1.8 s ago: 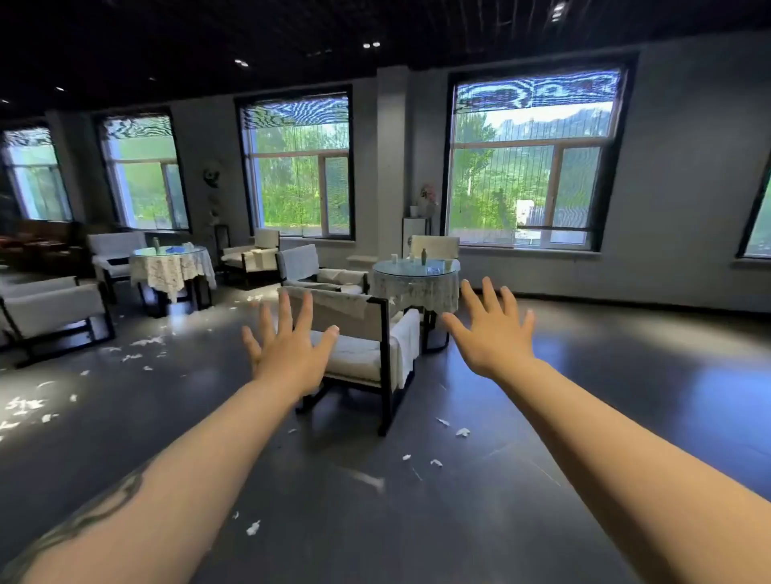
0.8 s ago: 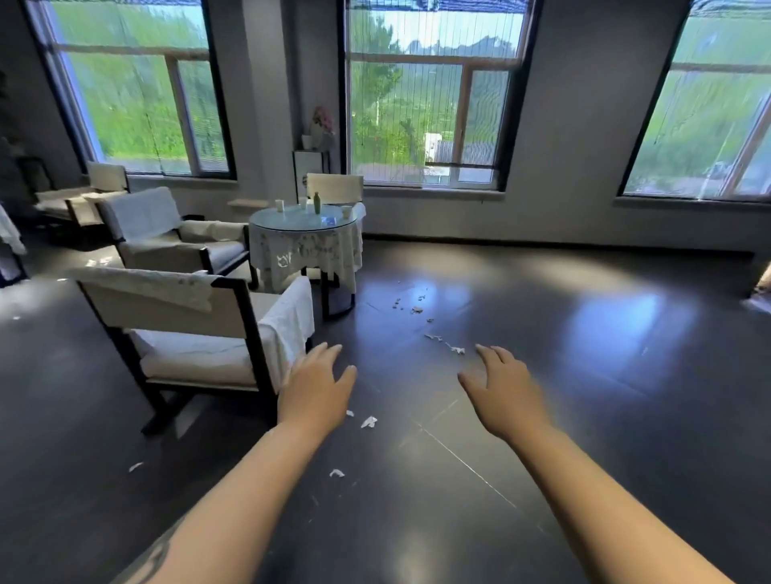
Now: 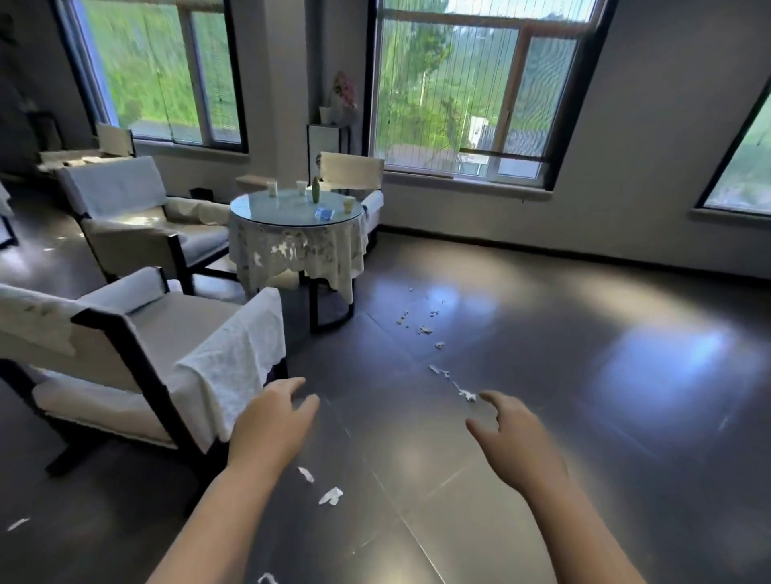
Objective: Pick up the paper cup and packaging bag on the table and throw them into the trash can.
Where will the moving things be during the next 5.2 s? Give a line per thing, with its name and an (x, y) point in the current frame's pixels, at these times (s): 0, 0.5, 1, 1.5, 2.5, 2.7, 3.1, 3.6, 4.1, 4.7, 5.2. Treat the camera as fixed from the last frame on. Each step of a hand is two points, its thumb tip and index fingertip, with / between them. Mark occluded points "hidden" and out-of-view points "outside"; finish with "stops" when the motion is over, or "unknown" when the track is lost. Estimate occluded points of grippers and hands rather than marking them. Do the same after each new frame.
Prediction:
white paper cup: (349, 205) (349, 205) (349, 205) (349, 205) (349, 205) (349, 205) (349, 205) (346, 202) (332, 193) stops
left hand: (313, 394)/(304, 374) (360, 277)/(353, 270) (376, 235)/(369, 231) (368, 206)/(361, 204) (366, 192)/(356, 189) (361, 192)/(349, 187) (361, 200)/(341, 193) (354, 197)/(338, 193) (340, 188)/(325, 184) (328, 190)/(318, 188) (332, 186)/(323, 187)
right hand: (470, 416)/(479, 387) (450, 283)/(457, 271) (428, 230)/(430, 223) (406, 207)/(407, 200) (385, 187)/(383, 183) (377, 187)/(374, 184) (366, 188)/(362, 186) (360, 196)/(346, 191) (341, 189)/(329, 184) (311, 183)/(301, 175) (310, 186)/(301, 183)

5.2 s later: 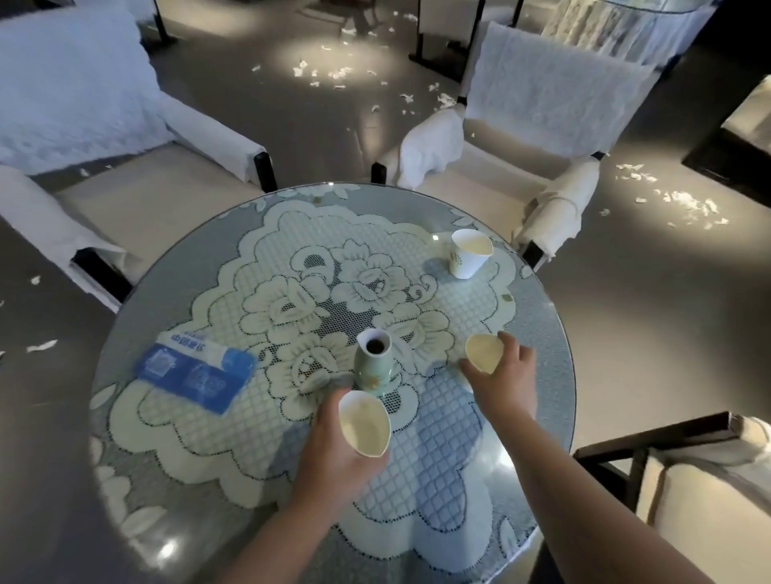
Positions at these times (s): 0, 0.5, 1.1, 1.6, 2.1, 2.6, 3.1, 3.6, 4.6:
white paper cup: (363, 425) (359, 443) (321, 437) (295, 420) (291, 367) (312, 349) (251, 371) (64, 419) (64, 446)
white paper cup: (483, 354) (392, 409) (340, 422) (308, 399) (290, 346) (310, 328) (253, 349) (76, 393) (80, 416)
white paper cup: (469, 253) (469, 253) (469, 253) (469, 253) (469, 253) (459, 250) (371, 224) (162, 417) (143, 424)
left hand: (392, 454)/(361, 391) (376, 473)/(362, 409) (332, 473)/(330, 416) (314, 438)/(294, 387) (325, 359)/(285, 331) (345, 335)/(304, 308) (281, 360)/(239, 332) (78, 413)/(57, 389) (66, 438)/(58, 405)
right hand: (458, 359)/(500, 332) (361, 422)/(403, 377) (283, 434)/(326, 385) (405, 378)/(416, 366) (454, 269)/(491, 227) (449, 257)/(465, 225) (355, 235)/(374, 184) (144, 433)/(170, 378) (233, 366)/(240, 367)

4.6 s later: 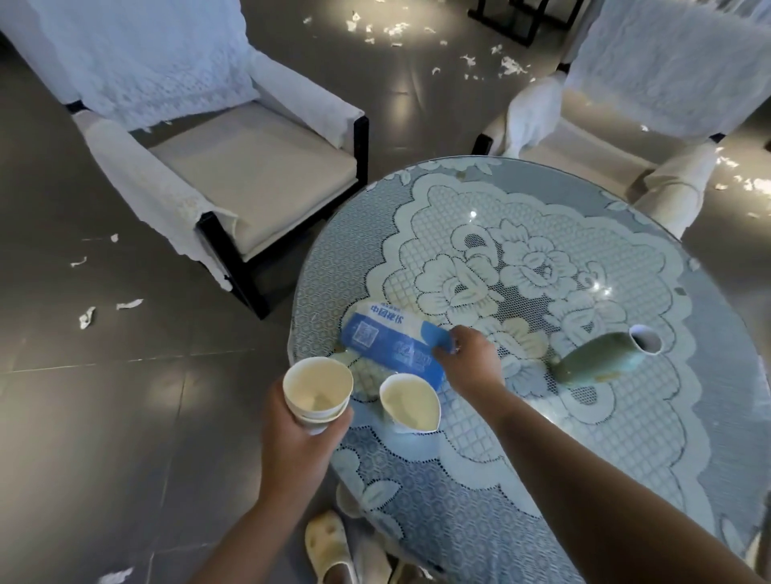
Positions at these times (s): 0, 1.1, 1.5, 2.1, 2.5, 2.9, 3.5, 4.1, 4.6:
white paper cup: (316, 419) (389, 406) (631, 513) outside outside outside outside outside outside
white paper cup: (318, 390) (399, 377) (655, 485) outside outside outside outside outside outside
white paper cup: (410, 406) (498, 412) (750, 577) outside outside outside outside outside outside
flat blue and white packaging bag: (395, 343) (483, 361) (748, 505) outside outside outside outside outside outside
left hand: (354, 416)/(310, 379) (431, 417)/(397, 360) (686, 549)/(653, 453) outside outside outside outside outside outside
right hand: (439, 348)/(444, 350) (524, 401)/(524, 404) outside outside outside outside outside outside outside

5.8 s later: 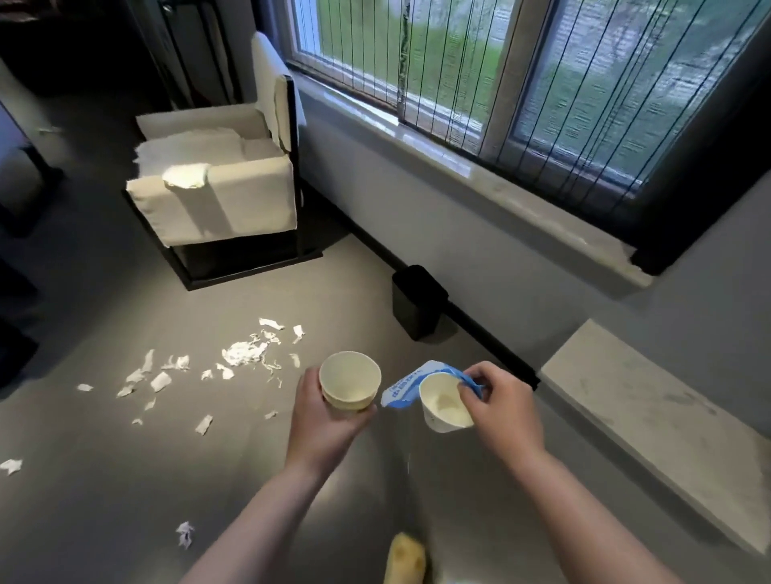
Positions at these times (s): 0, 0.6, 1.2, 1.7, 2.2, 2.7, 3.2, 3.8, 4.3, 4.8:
white paper cup: (348, 405) (349, 233) (387, 204) (389, 225) (393, 247) (412, 256) (415, 231) hidden hidden hidden
white paper cup: (349, 379) (351, 222) (389, 197) (391, 220) (395, 242) (414, 251) (414, 229) hidden hidden hidden
white paper cup: (445, 402) (428, 266) (440, 234) (425, 262) (421, 270) (421, 270) (421, 270) hidden hidden hidden
flat blue and white packaging bag: (419, 379) (409, 248) (427, 215) (415, 245) (417, 246) hidden hidden hidden hidden hidden
left hand: (378, 408)/(345, 369) (365, 243)/(350, 225) (399, 213)/(386, 197) (398, 235)/(388, 219) (400, 255)/(390, 242) (419, 266)/(406, 251) (404, 234)/(393, 224) (287, 180)/(273, 171) (101, 272)/(64, 265) outside
right hand: (463, 387)/(461, 387) (438, 254)/(436, 251) (449, 226)/(448, 220) (432, 252)/(435, 253) (427, 267)/(435, 266) (433, 278)/(439, 273) (435, 233)/(440, 229) (339, 165)/(333, 157) (160, 204)/(148, 197) outside

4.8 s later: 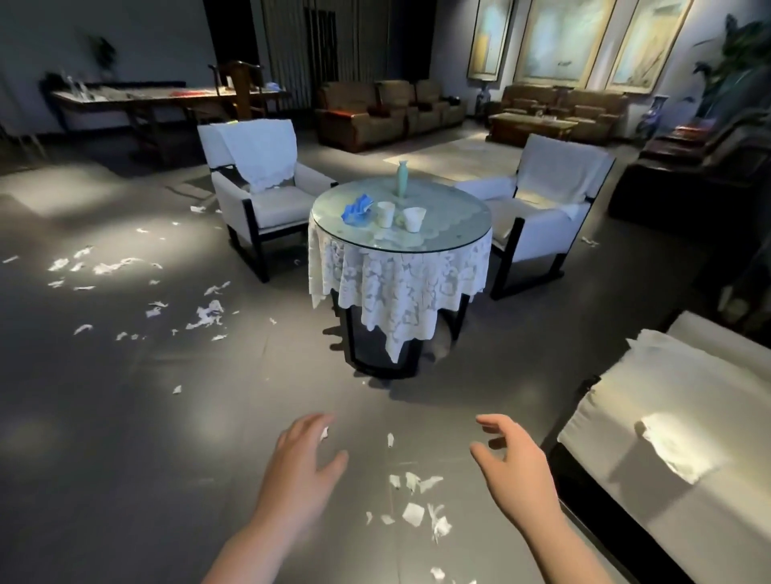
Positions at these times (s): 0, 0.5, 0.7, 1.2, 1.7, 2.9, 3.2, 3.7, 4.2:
white paper cup: (384, 214) (384, 214) (384, 214) (384, 214) (384, 214) (389, 212) (388, 207) (383, 203) (366, 196)
crumpled white paper cup: (413, 219) (413, 219) (413, 219) (413, 219) (413, 219) (415, 198) (395, 189) (389, 200) (373, 194)
left hand: (343, 453)/(335, 416) (328, 320)/(321, 302) (313, 283)/(309, 268) (323, 231)/(323, 221) (371, 208)/(371, 196) (393, 216)/(391, 201) (393, 211)/(394, 201) (392, 204)/(390, 199) (378, 200)/(371, 187)
right hand: (476, 443)/(475, 417) (406, 304)/(404, 290) (380, 274)/(381, 264) (379, 232)/(383, 226) (406, 211)/(413, 205) (403, 194)/(424, 190) (382, 186)/(403, 180) (376, 194)/(393, 186) (373, 234)/(383, 228)

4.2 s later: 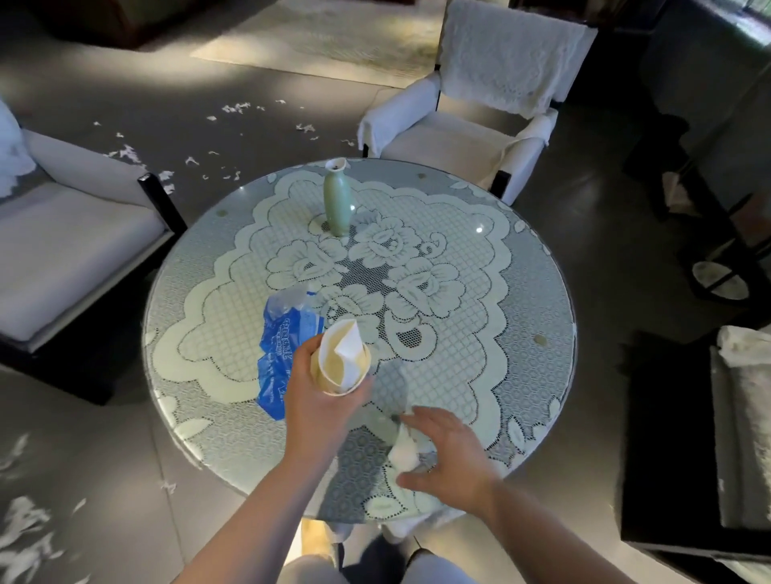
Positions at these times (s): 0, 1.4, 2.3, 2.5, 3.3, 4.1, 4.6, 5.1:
white paper cup: (328, 372) (178, 356) (421, 461) outside hidden hidden hidden hidden
crumpled white paper cup: (343, 355) (194, 342) (449, 466) outside hidden hidden hidden hidden
crumpled blue packaging bag: (284, 352) (290, 356) (519, 539) outside hidden hidden hidden hidden
crumpled white tissue: (405, 449) (289, 370) (538, 568) outside hidden hidden hidden hidden
left hand: (375, 379)/(334, 342) (217, 361)/(181, 326) (447, 521)/(452, 458) outside unknown
right hand: (399, 476)/(398, 416) (283, 362)/(337, 344) (550, 571)/outside outside unknown

